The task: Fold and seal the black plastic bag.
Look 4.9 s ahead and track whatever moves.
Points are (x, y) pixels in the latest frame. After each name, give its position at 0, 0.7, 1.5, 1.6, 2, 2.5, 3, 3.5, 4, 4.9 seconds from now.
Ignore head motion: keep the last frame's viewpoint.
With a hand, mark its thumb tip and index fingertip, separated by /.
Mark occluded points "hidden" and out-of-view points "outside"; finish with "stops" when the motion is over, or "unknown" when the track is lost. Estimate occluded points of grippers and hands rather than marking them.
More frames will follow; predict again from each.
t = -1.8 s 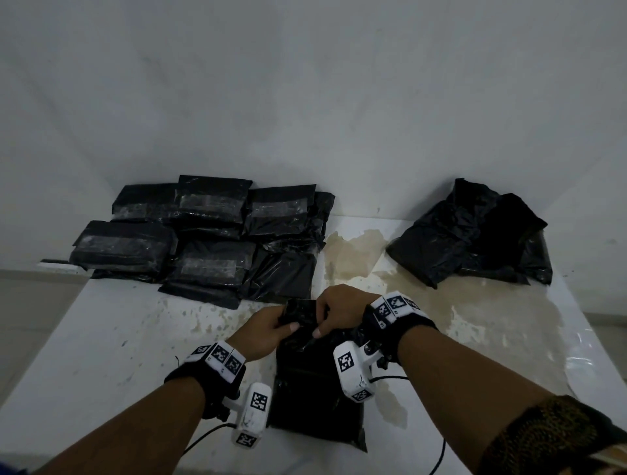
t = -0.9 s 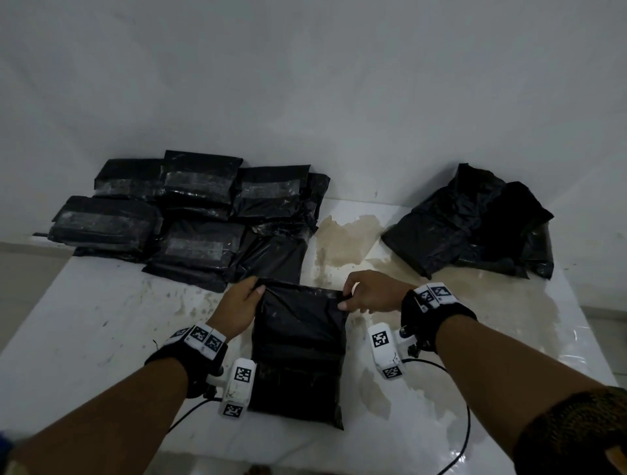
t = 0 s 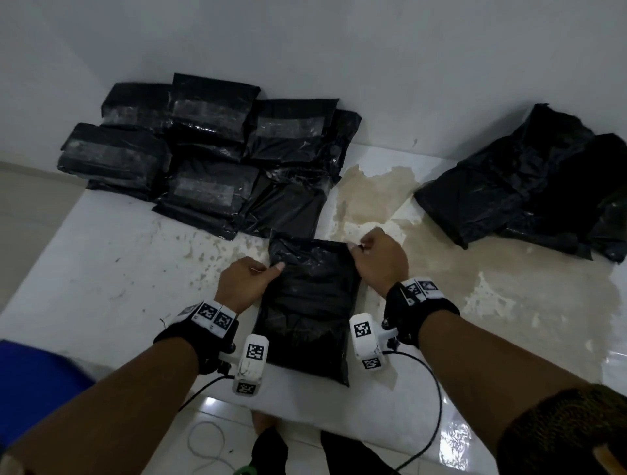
black plastic bag package: (309, 308) (305, 327) (321, 327) (318, 324) (320, 324) (315, 319) (303, 326) (306, 326) (304, 339) (301, 337)
left hand: (283, 265)/(269, 273) (290, 312)/(277, 289) (301, 275)/(286, 281) (300, 275)/(289, 277) (304, 271)/(297, 278) (301, 276)/(299, 273) (286, 289)/(290, 278) (288, 292)/(296, 276) (263, 281)/(277, 289) (281, 303)/(268, 275)
right hand: (348, 243)/(358, 243) (298, 243)/(307, 246) (361, 276)/(380, 305) (356, 289)/(367, 312) (368, 296)/(369, 306) (365, 294)/(368, 306) (350, 314)/(351, 314) (363, 318)/(358, 311) (372, 317)/(363, 321) (351, 315)/(355, 346)

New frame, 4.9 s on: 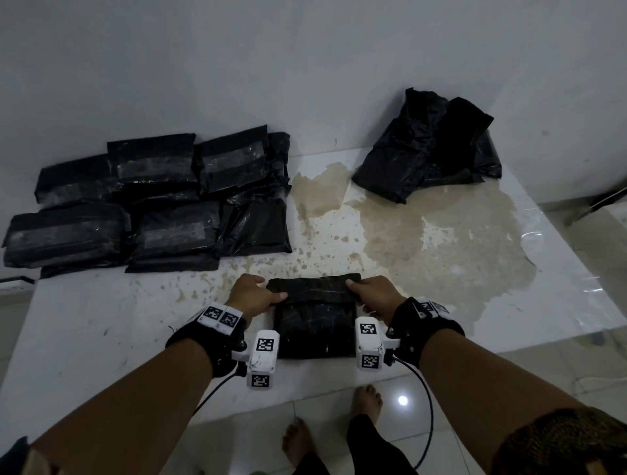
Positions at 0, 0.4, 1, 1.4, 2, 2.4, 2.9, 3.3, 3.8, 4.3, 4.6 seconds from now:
black plastic bag package: (315, 317) (313, 324) (320, 328) (318, 325) (317, 326) (318, 326) (316, 329) (318, 329) (327, 329) (349, 311) (357, 306)
left hand: (287, 296)/(264, 283) (289, 302)/(277, 301) (280, 291)/(274, 291) (277, 294)/(279, 284) (289, 309)/(278, 289) (289, 312)/(287, 285) (291, 314)/(286, 283) (310, 318)/(325, 313) (324, 376)/(322, 314) (354, 349)/(348, 298) (361, 343)/(354, 291)
right hand: (347, 281)/(361, 300) (345, 295)/(367, 306) (354, 302)/(372, 308) (359, 280)/(365, 292) (339, 308)/(357, 314) (341, 312)/(366, 293) (341, 313)/(352, 283) (342, 313)/(353, 285) (373, 320)/(374, 291) (415, 304)/(415, 280) (483, 286)/(484, 272)

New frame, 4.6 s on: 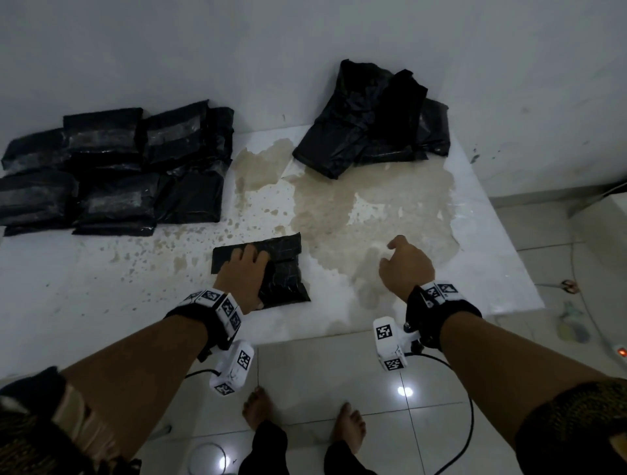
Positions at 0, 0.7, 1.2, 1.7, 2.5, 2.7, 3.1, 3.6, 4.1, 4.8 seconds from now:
strip of clear tape: (509, 291) (507, 286) (505, 282) (504, 264) (493, 280) (490, 285) (428, 260) (339, 222) (284, 191) (266, 210)
left hand: (261, 307)/(263, 259) (267, 305)/(265, 257) (266, 308)/(264, 260) (267, 307)/(265, 260) (266, 306)/(265, 259) (266, 306)/(266, 259) (267, 305)/(267, 259) (265, 302)/(261, 255) (262, 264)/(257, 257) (257, 246)/(248, 239)
right hand: (388, 259)/(395, 247) (488, 303)/(507, 296) (505, 297)/(503, 293) (487, 281)/(504, 271) (516, 270)/(508, 264) (512, 272)/(503, 269) (443, 231)/(442, 231) (351, 197)/(353, 196) (294, 169)/(294, 168) (266, 169)/(267, 176)

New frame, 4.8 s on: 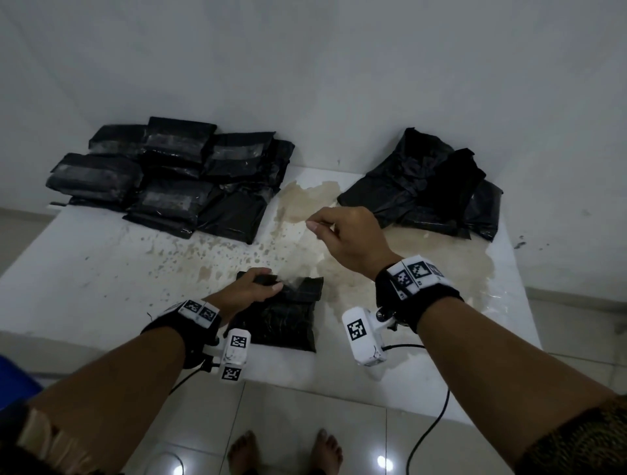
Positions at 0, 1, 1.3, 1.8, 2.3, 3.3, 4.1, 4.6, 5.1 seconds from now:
black plastic bag package: (280, 311) (274, 309) (271, 310) (265, 308) (267, 311) (274, 322) (272, 320) (283, 306) (281, 308)
strip of clear tape: (299, 257) (292, 271) (288, 278) (270, 287) (265, 292) (271, 295) (266, 286) (291, 272) (291, 266)
left hand: (280, 283)/(274, 272) (267, 292)/(268, 291) (255, 281)/(257, 288) (235, 255)/(231, 265) (254, 264)/(263, 285) (248, 325)/(270, 293) (256, 334)/(261, 291) (267, 317)/(273, 286) (278, 307)/(274, 290)
right hand: (310, 219)/(310, 224) (318, 242)/(327, 241) (322, 260)/(327, 269) (295, 268)/(297, 278) (269, 288)/(270, 291) (283, 284)/(283, 280) (297, 258)/(298, 260) (318, 248)/(320, 252) (316, 240)/(317, 244)

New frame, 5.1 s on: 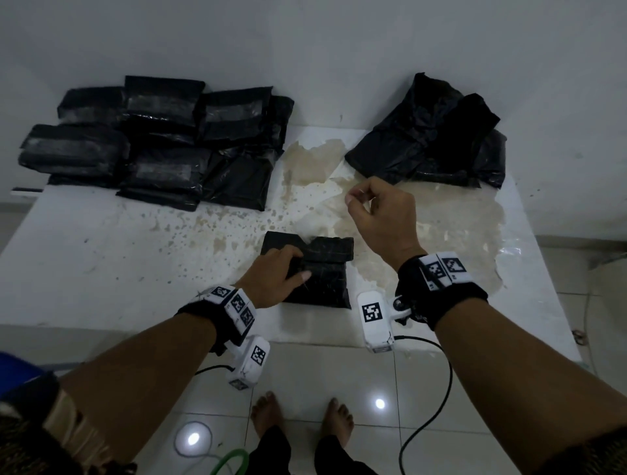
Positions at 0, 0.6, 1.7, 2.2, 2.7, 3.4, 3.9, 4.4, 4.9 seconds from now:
strip of clear tape: (327, 225) (315, 236) (309, 231) (308, 237) (307, 245) (304, 259) stops
left hand: (310, 270)/(300, 253) (287, 247)/(290, 249) (272, 220)/(267, 230) (278, 224)/(273, 233) (278, 240)/(264, 256) (276, 254)/(271, 266) (284, 254)/(268, 261) (296, 267)/(256, 257) (296, 255)/(266, 254)
right hand: (351, 196)/(353, 200) (343, 210)/(343, 214) (347, 224)/(355, 225) (337, 229)/(349, 243) (336, 242)/(349, 253) (334, 255)/(346, 264) (333, 255)/(365, 255) (311, 267)/(355, 258) (313, 254)/(355, 246)

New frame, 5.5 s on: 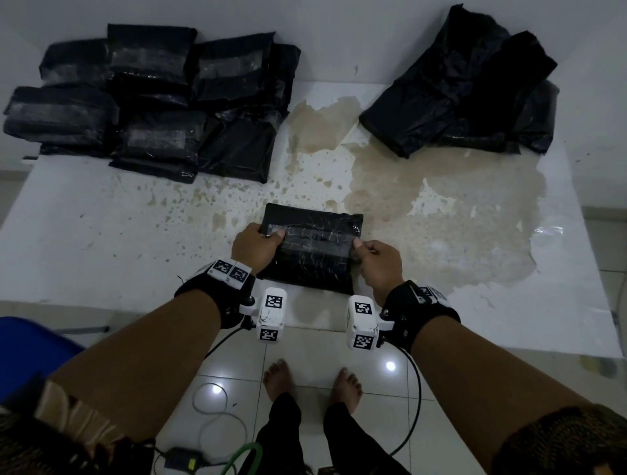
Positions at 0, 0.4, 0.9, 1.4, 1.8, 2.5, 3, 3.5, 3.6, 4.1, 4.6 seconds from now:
black plastic bag package: (312, 247) (309, 248) (312, 248) (310, 246) (308, 248) (298, 171) (313, 97) (325, 92) (324, 93) (327, 99) (327, 99)
strip of clear tape: (315, 240) (313, 242) (314, 241) (311, 239) (307, 242) (296, 161) (315, 88) (326, 85) (324, 85) (327, 91) (327, 91)
left hand: (281, 229)/(270, 235) (281, 230)/(268, 236) (282, 229)/(270, 237) (276, 226)/(269, 239) (257, 232)/(261, 243) (271, 152)/(257, 160) (240, 121)/(232, 119) (254, 115)/(249, 111) (257, 115)/(250, 110) (288, 119)/(277, 115) (284, 133)/(270, 129)
right hand: (355, 241)/(352, 254) (353, 256)/(357, 273) (359, 242)/(353, 238) (340, 244)/(347, 244) (338, 248)/(350, 244) (322, 190)/(323, 197) (323, 115)/(323, 117) (337, 102)/(340, 118) (335, 105)/(336, 119) (402, 107)/(437, 115) (391, 123)/(394, 141)

